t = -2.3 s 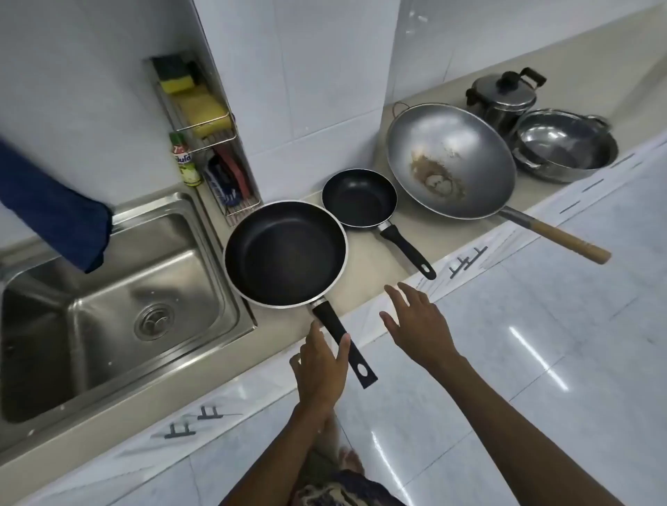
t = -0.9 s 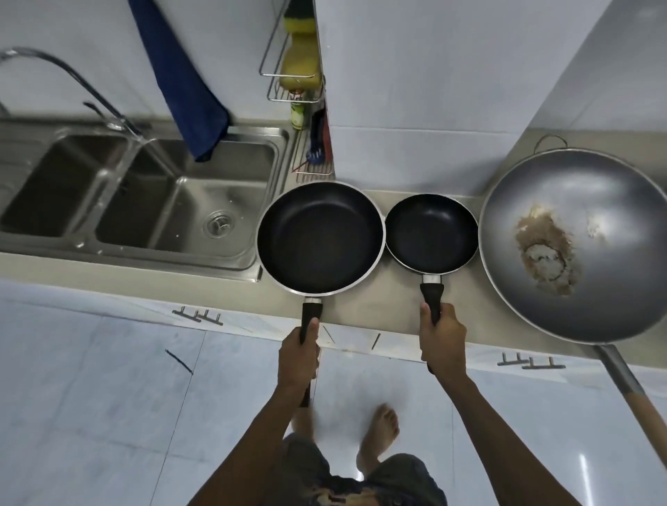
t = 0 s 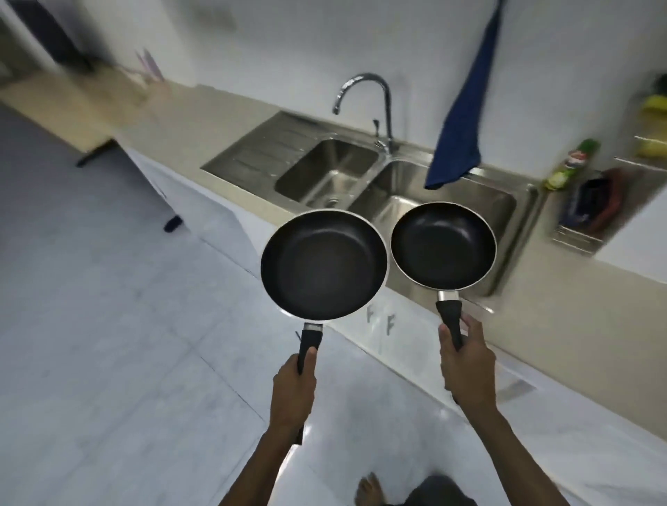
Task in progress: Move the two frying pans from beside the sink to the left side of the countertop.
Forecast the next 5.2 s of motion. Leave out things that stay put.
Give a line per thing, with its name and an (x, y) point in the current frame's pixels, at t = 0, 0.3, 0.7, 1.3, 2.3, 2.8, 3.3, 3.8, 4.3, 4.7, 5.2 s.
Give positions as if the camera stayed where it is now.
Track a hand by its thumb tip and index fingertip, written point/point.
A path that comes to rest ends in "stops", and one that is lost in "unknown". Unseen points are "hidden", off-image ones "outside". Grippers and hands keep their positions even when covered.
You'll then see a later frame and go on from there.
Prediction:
large black frying pan: (324, 265) (213, 248) (116, 196) (69, 139) (139, 81) (160, 81) (165, 84) (172, 83) stops
small black frying pan: (443, 246) (309, 206) (205, 151) (132, 112) (171, 76) (176, 83) (183, 88) (194, 86) (203, 85) stops
left hand: (312, 350)/(315, 375) (213, 328)/(221, 336) (125, 257)/(135, 262) (70, 185)/(78, 191) (124, 107)/(129, 114) (141, 101)/(144, 108) (145, 104)/(149, 112) (152, 103)/(157, 109) stops
right hand: (443, 329)/(455, 318) (328, 278)/(338, 268) (225, 207)/(231, 200) (144, 154)/(156, 151) (167, 105)/(177, 106) (168, 110)/(175, 112) (173, 112)/(180, 114) (182, 110)/(189, 112) (190, 106)/(197, 108) stops

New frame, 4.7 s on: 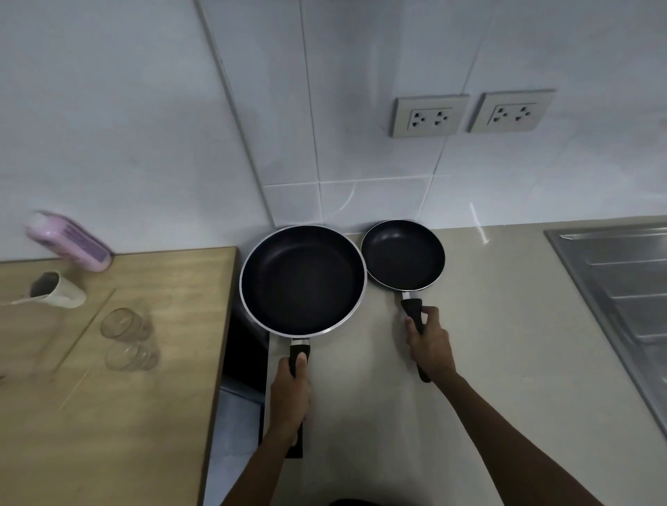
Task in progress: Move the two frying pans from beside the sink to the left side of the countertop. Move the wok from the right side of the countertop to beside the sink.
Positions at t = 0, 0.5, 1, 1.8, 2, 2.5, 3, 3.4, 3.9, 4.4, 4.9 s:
left hand: (302, 355)/(306, 368) (301, 354)/(305, 368) (314, 387)/(287, 369) outside outside outside outside outside outside outside outside
right hand: (409, 320)/(417, 314) (410, 320)/(418, 315) (411, 355)/(418, 337) outside outside outside outside outside outside outside outside

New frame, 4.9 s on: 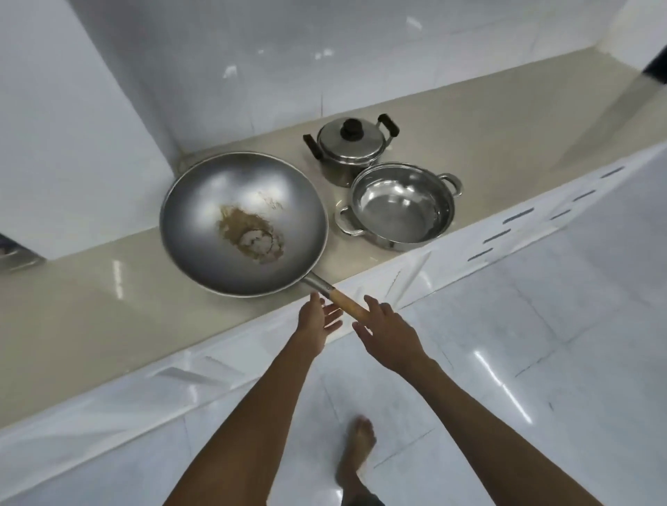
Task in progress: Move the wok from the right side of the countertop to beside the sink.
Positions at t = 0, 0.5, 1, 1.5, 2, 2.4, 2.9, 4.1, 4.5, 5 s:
steel wok with wooden handle: (244, 224) (252, 227) (79, 379) outside hidden hidden hidden outside outside outside
left hand: (318, 295)/(333, 303) (300, 292)/(328, 301) (162, 453)/(206, 443) outside outside unknown
right hand: (355, 324)/(367, 300) (332, 313)/(327, 322) outside outside outside unknown

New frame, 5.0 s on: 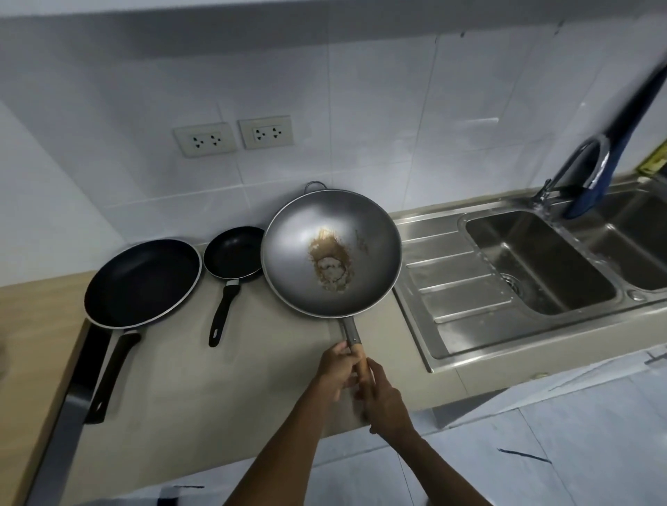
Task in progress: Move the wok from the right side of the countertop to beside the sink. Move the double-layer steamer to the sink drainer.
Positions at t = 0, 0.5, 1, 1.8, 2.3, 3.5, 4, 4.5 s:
left hand: (360, 355)/(350, 343) (362, 359)/(351, 346) (362, 367)/(350, 355) (410, 389)/(390, 381) (612, 428)/(566, 388) outside outside outside
right hand: (361, 379)/(363, 361) (365, 377)/(371, 360) (363, 383)/(369, 363) (412, 403)/(408, 383) (606, 429)/(589, 393) outside outside outside

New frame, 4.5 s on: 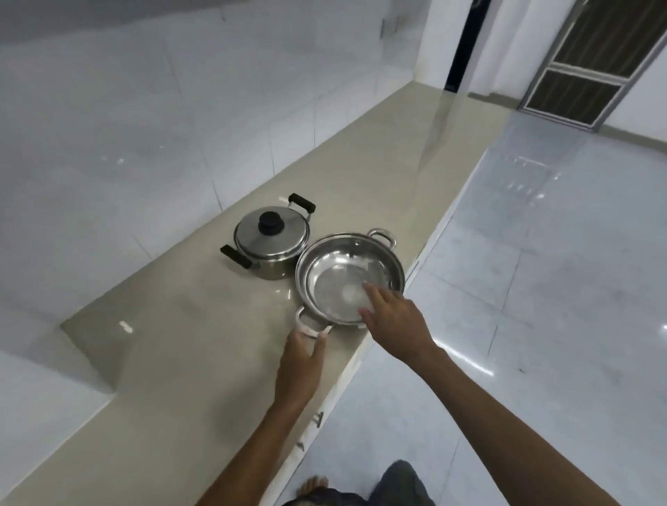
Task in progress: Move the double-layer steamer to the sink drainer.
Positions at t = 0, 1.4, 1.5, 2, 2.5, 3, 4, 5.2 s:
steel steamer with two loop handles: (349, 279) (316, 368) (299, 432) outside hidden hidden hidden hidden
left hand: (322, 331)/(312, 336) (261, 491)/(255, 478) outside unknown
right hand: (362, 308)/(367, 285) (343, 281)/(332, 278) (322, 318)/(309, 315) outside unknown

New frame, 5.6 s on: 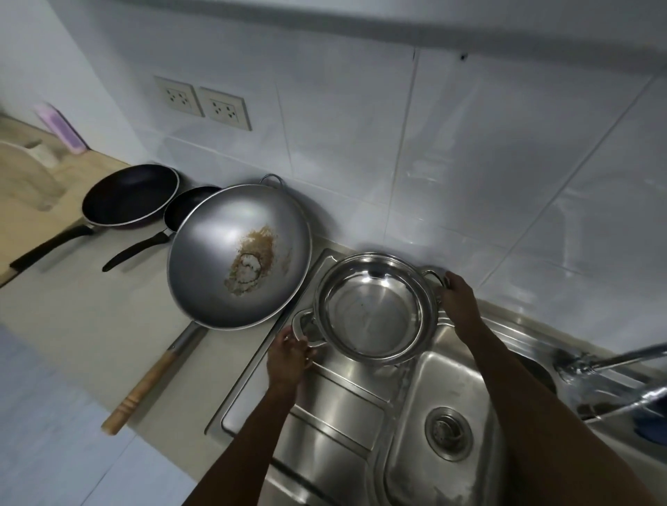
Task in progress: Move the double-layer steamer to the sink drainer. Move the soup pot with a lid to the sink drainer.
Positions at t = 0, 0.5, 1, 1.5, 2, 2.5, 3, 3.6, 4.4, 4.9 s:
left hand: (305, 340)/(300, 328) (324, 391)/(297, 367) outside outside unknown
right hand: (437, 295)/(436, 281) (435, 346)/(436, 332) outside outside unknown

